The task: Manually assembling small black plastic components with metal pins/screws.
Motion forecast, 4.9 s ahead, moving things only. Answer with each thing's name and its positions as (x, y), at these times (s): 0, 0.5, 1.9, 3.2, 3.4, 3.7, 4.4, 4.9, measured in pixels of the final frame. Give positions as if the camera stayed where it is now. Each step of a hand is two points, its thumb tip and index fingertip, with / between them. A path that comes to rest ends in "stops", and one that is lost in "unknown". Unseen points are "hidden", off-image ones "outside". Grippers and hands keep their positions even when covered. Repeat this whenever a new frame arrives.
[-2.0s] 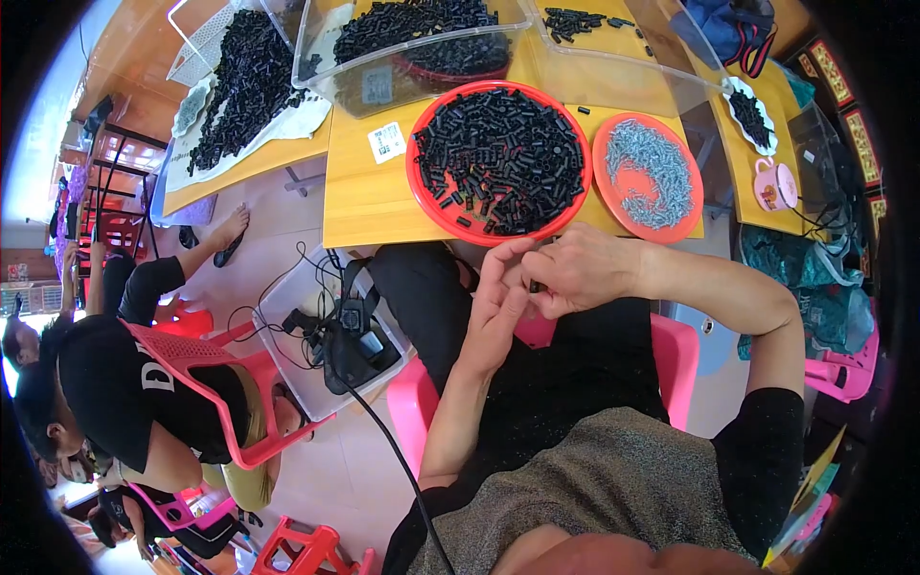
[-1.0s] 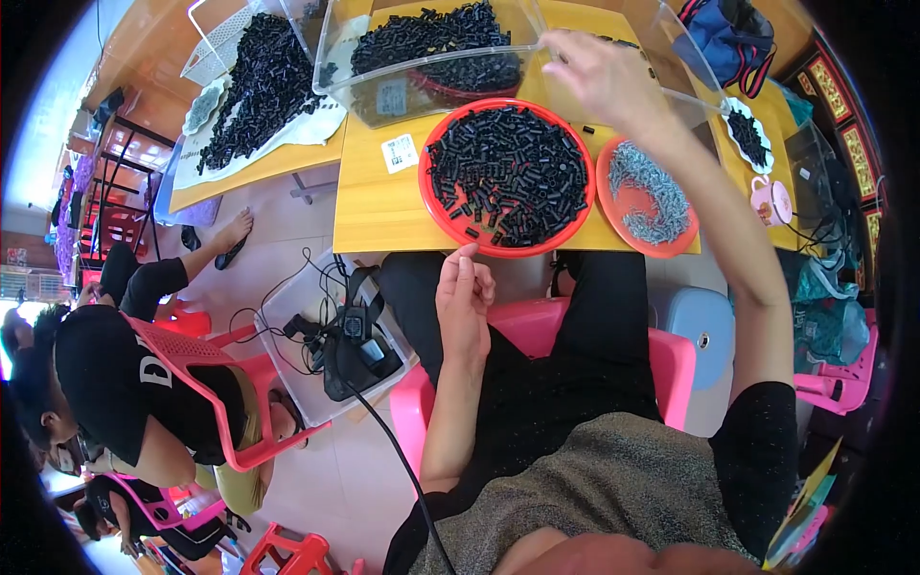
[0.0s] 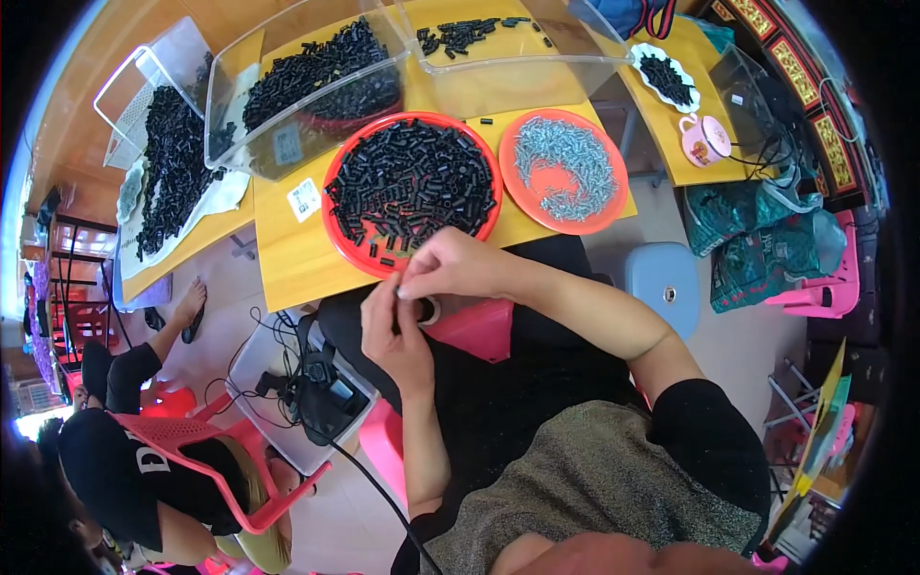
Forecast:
small black plastic part: hidden hidden hidden hidden hidden hidden (403, 267) (400, 297)
left hand: (403, 293)/(385, 273) (411, 292)/(416, 276) (396, 292)/(400, 273) (388, 296)/(395, 280) (377, 295)/(382, 278) (373, 295)/(379, 277) (377, 295)/(384, 278) (383, 300)/(388, 278)
right hand: (409, 290)/(418, 293) (527, 202)/(533, 200) (434, 289)/(424, 271) (411, 280)/(409, 272) (375, 232)/(374, 227) (369, 226)/(375, 223) (414, 267)/(406, 261) (415, 300)/(405, 289)

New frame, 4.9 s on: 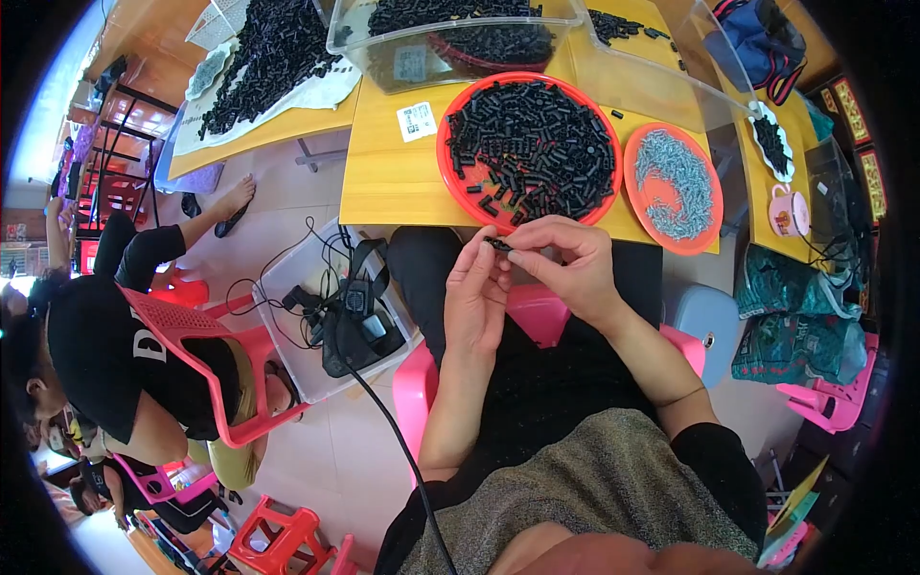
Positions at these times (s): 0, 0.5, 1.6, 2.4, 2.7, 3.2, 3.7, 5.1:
small black plastic part: (493, 241) (492, 244) (499, 248) (501, 250) (505, 249) (514, 251) (550, 273) hidden
small black plastic part: (506, 249) (508, 250) (512, 254) (512, 254) (518, 257) (526, 262) (552, 283) hidden
left hand: (480, 246)/(489, 226) (480, 246)/(486, 229) (492, 251)/(498, 237) (494, 251)/(505, 241) (499, 250)/(510, 237) (516, 253)/(529, 257) (548, 268)/(558, 277) (565, 282)/(545, 236)
right hand: (519, 256)/(515, 243) (523, 253)/(523, 234) (530, 261)/(529, 245) (528, 261)/(528, 252) (529, 262)/(534, 241) (533, 271)/(536, 242) (556, 291)/(568, 258) (642, 36)/(655, 30)

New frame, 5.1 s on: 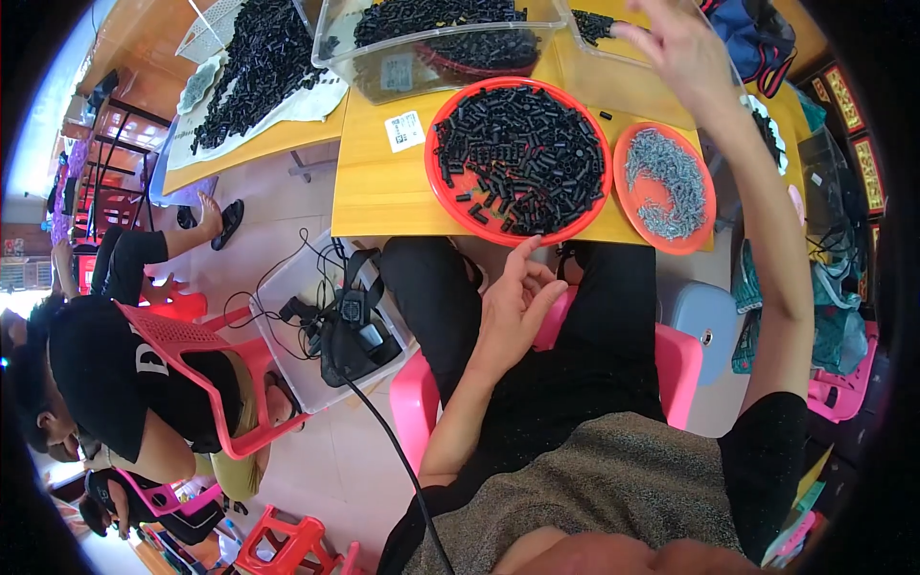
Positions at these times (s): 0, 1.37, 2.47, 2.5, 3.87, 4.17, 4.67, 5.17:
small black plastic part: hidden hidden (510, 257) (509, 258) (520, 258) (509, 254) (492, 250) (494, 251)
small black plastic part: hidden hidden hidden hidden hidden hidden (523, 169) (525, 246)
right hand: (626, 35)/(640, 28) (533, 181)/(531, 173) (656, 179)/(658, 174) (655, 180)/(656, 175) (552, 209)/(553, 203) (538, 179)/(534, 169) (536, 179)/(533, 173) (526, 256)/(525, 243)

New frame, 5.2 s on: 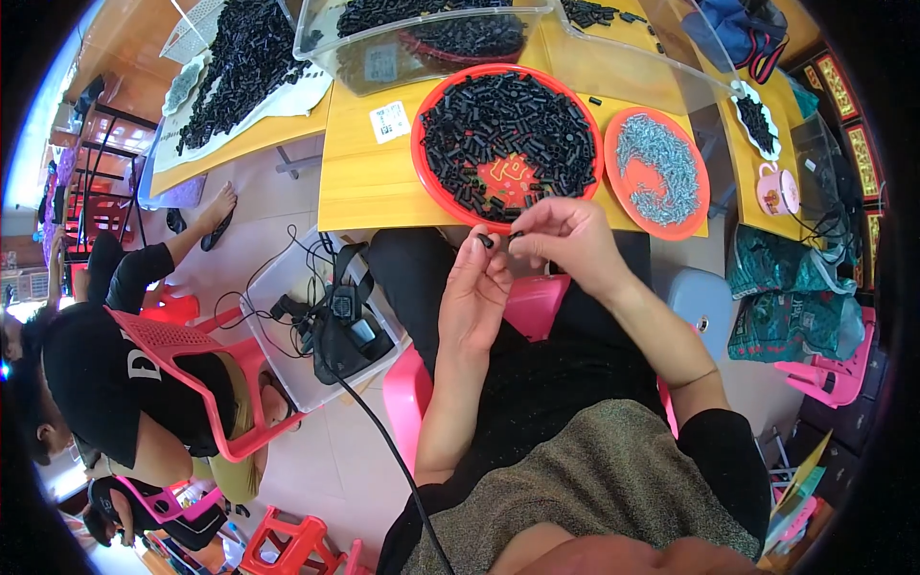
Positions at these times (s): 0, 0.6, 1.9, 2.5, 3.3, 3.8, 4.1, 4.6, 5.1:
small black plastic part: (484, 240) (492, 247) (503, 255) (524, 264) hidden hidden hidden hidden hidden
small black plastic part: (516, 234) (505, 257) (514, 268) (529, 277) hidden hidden hidden hidden hidden
left hand: (469, 244)/(480, 226) (476, 250)/(487, 230) (502, 262)/(503, 236) (526, 272)/(513, 226) (569, 307)/(555, 242) (542, 268)/(535, 230) (525, 257)/(515, 227) (516, 255)/(506, 229) (513, 253)/(502, 224)
right hand: (518, 245)/(516, 232) (509, 272)/(521, 260) (518, 282)/(539, 265) (541, 287)/(547, 255) (560, 314)/(564, 286) (618, 24)/(633, 20) (575, 145)/(580, 139) (540, 188)/(540, 183) (516, 237)/(514, 245)

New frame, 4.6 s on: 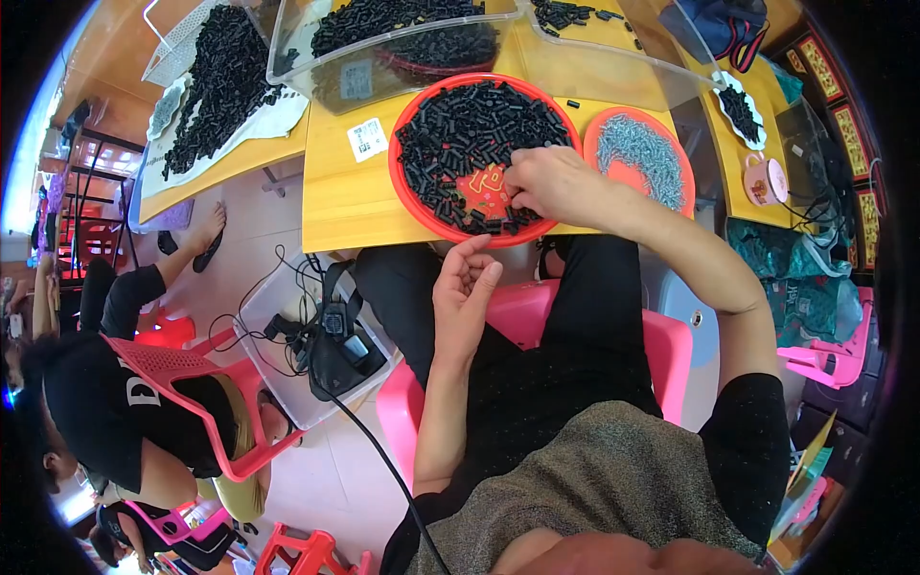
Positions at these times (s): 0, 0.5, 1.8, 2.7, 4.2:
left hand: (499, 266)/(489, 241) (496, 265)/(483, 236) (478, 261)/(484, 244) (487, 263)/(481, 235) (487, 264)/(481, 236)
right hand: (520, 197)/(521, 192) (498, 250)/(496, 257) (641, 158)/(642, 153) (471, 148)/(458, 132) (553, 113)/(542, 109)

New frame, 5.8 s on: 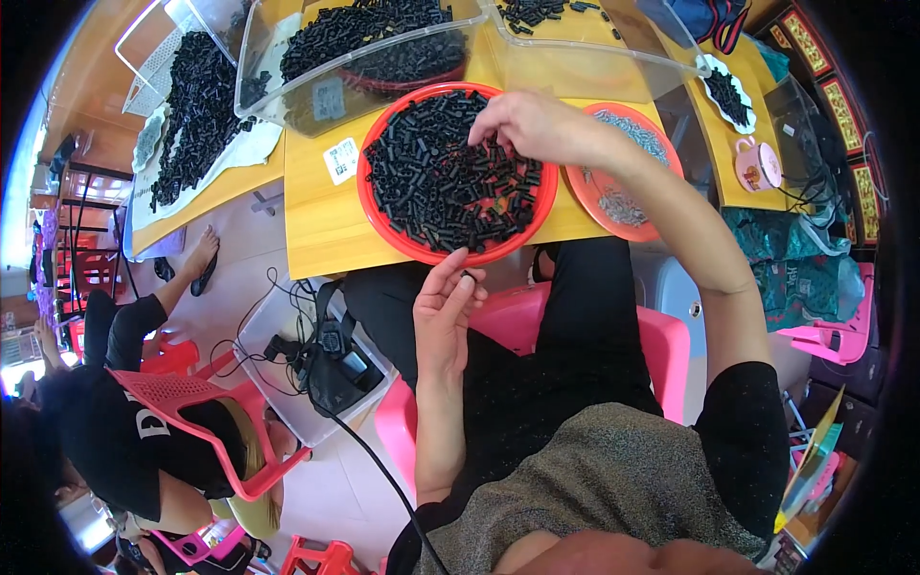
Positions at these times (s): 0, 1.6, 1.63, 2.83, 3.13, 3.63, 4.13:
small black plastic part: (469, 276) (470, 275) (470, 275) (481, 278) stops
left hand: (469, 280)/(464, 251) (470, 279)/(466, 252) (471, 280)/(467, 252) (477, 283)/(478, 263) (480, 284)/(481, 263) (478, 280)/(484, 259) (483, 279)/(487, 259)
right hand: (512, 140)/(479, 141) (529, 201)/(527, 197) (527, 200)/(525, 197) (639, 183)/(643, 181) (627, 176)/(635, 177) (558, 271)/(561, 261) (524, 277)/(532, 265)

